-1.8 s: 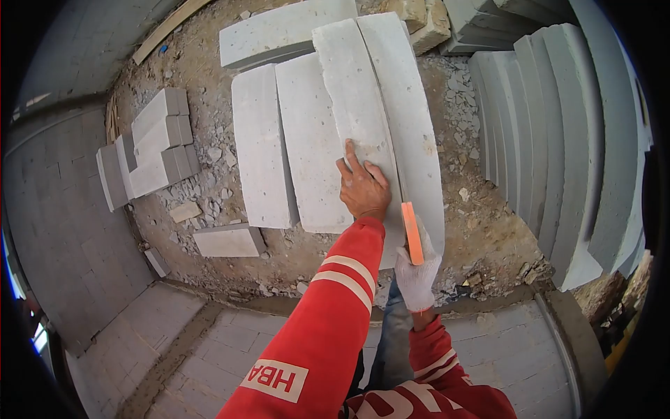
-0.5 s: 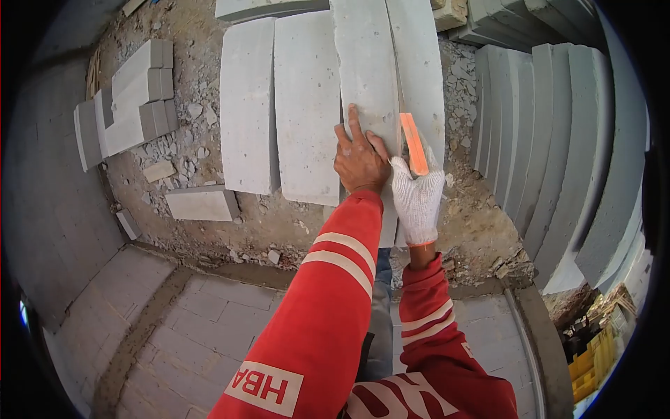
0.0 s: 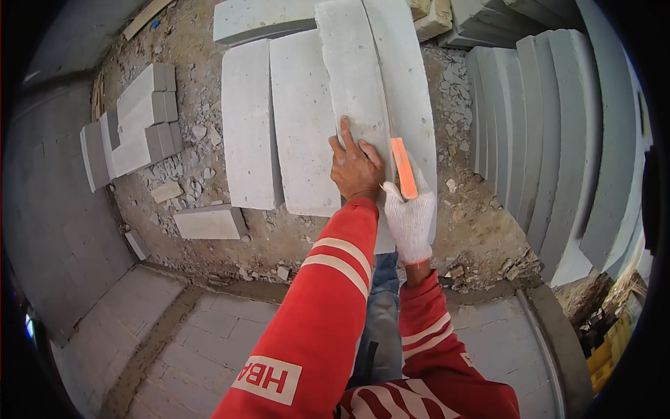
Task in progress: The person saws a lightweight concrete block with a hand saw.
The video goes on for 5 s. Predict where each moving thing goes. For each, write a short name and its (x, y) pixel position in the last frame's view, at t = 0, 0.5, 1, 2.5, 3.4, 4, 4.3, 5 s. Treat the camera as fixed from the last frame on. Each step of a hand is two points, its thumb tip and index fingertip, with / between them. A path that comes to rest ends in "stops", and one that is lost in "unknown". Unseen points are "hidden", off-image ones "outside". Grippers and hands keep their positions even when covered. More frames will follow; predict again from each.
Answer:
hand saw with orange handle: (403, 167) (402, 174) (404, 156) (409, 171) (394, 129) stops
white concrete block with lengthwise cut: (383, 110) (383, 110) (383, 110) (383, 110) (383, 110) (383, 110) (379, 116) (380, 133)
left hand: (359, 147)/(339, 123) (360, 141)/(339, 117) (361, 150)/(341, 126) (362, 149)/(343, 125) (365, 154)/(346, 130) (361, 148)/(341, 126) (358, 141)/(337, 118) (350, 142)/(319, 125)
right hand: (387, 190)/(399, 160) (389, 201)/(406, 172) (388, 189)/(401, 165) (392, 203)/(409, 172) (384, 145)/(395, 118) (441, 139)/(447, 127) (418, 139)/(416, 129) (418, 164)/(422, 146)

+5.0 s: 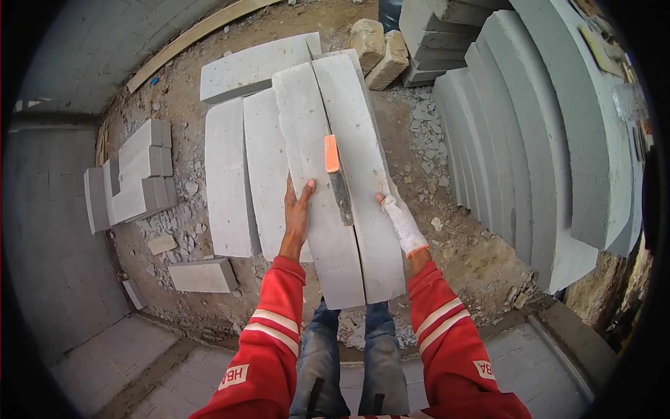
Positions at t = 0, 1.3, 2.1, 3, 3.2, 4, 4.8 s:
hand saw with orange handle: (333, 159) (342, 248) (415, 208) (415, 208) (407, 202) (403, 150) (396, 97)
white concrete block with lengthwise cut: (337, 173) (345, 177) (346, 172) (380, 174) (383, 177) (383, 166) (381, 159)
left hand: (308, 183)/(283, 171) (323, 190)/(303, 181) (323, 78)/(306, 71) (349, 82)/(342, 68) (351, 85)/(342, 77) (357, 87)/(342, 77) (365, 90)/(341, 77)
right hand: (376, 197)/(384, 181) (361, 282)/(374, 251) (400, 221)/(384, 220) (420, 274)/(438, 242) (382, 300)/(409, 255) (391, 269)/(407, 238) (380, 208)/(393, 188)

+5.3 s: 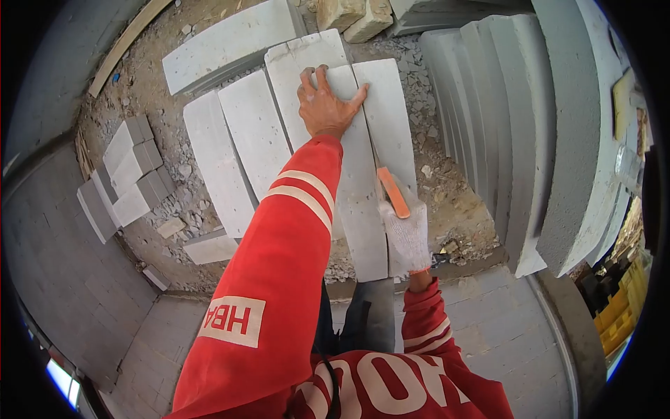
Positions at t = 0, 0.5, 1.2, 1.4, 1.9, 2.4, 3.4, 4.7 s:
hand saw with orange handle: (393, 192) (379, 191) (397, 248) (397, 268) (416, 293) (413, 300) stops
left hand: (366, 89)/(323, 70) (366, 90)/(321, 72) (366, 94)/(323, 76) (365, 89)/(321, 71) (365, 87)/(318, 68) (364, 86)/(317, 68) (364, 87)/(318, 68) (409, 166)/(401, 145)
right hand: (379, 210)/(386, 188) (381, 222)/(388, 205) (386, 261)/(395, 236) (391, 277)/(401, 253) (395, 291)/(405, 267) (391, 305)/(402, 281) (393, 296)/(402, 276) (390, 296)/(398, 275)

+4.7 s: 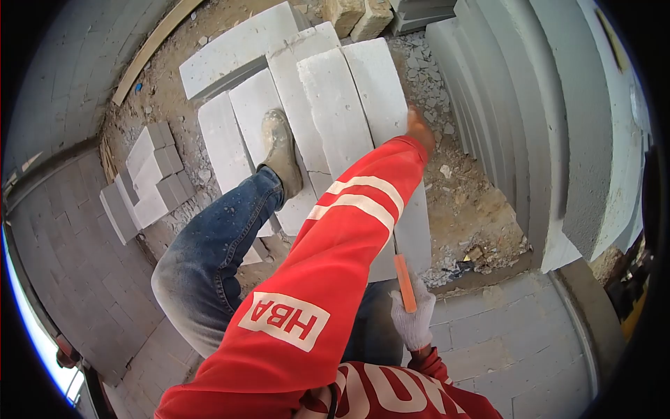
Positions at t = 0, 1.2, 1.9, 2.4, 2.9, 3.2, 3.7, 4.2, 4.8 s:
hand saw with orange handle: (404, 282) (403, 260) (406, 229) (398, 248) (398, 271) (400, 266) (399, 254) (398, 251) (400, 301)
white concrete block with lengthwise cut: (375, 145) (382, 148) (381, 146) (377, 160) (376, 160) (380, 154) (382, 148) (379, 150) (381, 155)
left hand: (418, 155)/(410, 135) (426, 161)/(419, 143) (422, 168)/(417, 144) (418, 169)/(413, 144) (419, 166)/(412, 142) (421, 168)/(414, 142) (420, 156)/(418, 135) stops
right hand: (396, 294)/(405, 270) (390, 259)/(398, 234) (391, 241)/(397, 221) (387, 267)/(401, 242) (388, 280)/(400, 256) (387, 281)/(396, 258) (384, 258)/(394, 232) (384, 264)/(396, 243) (392, 302)/(405, 273)

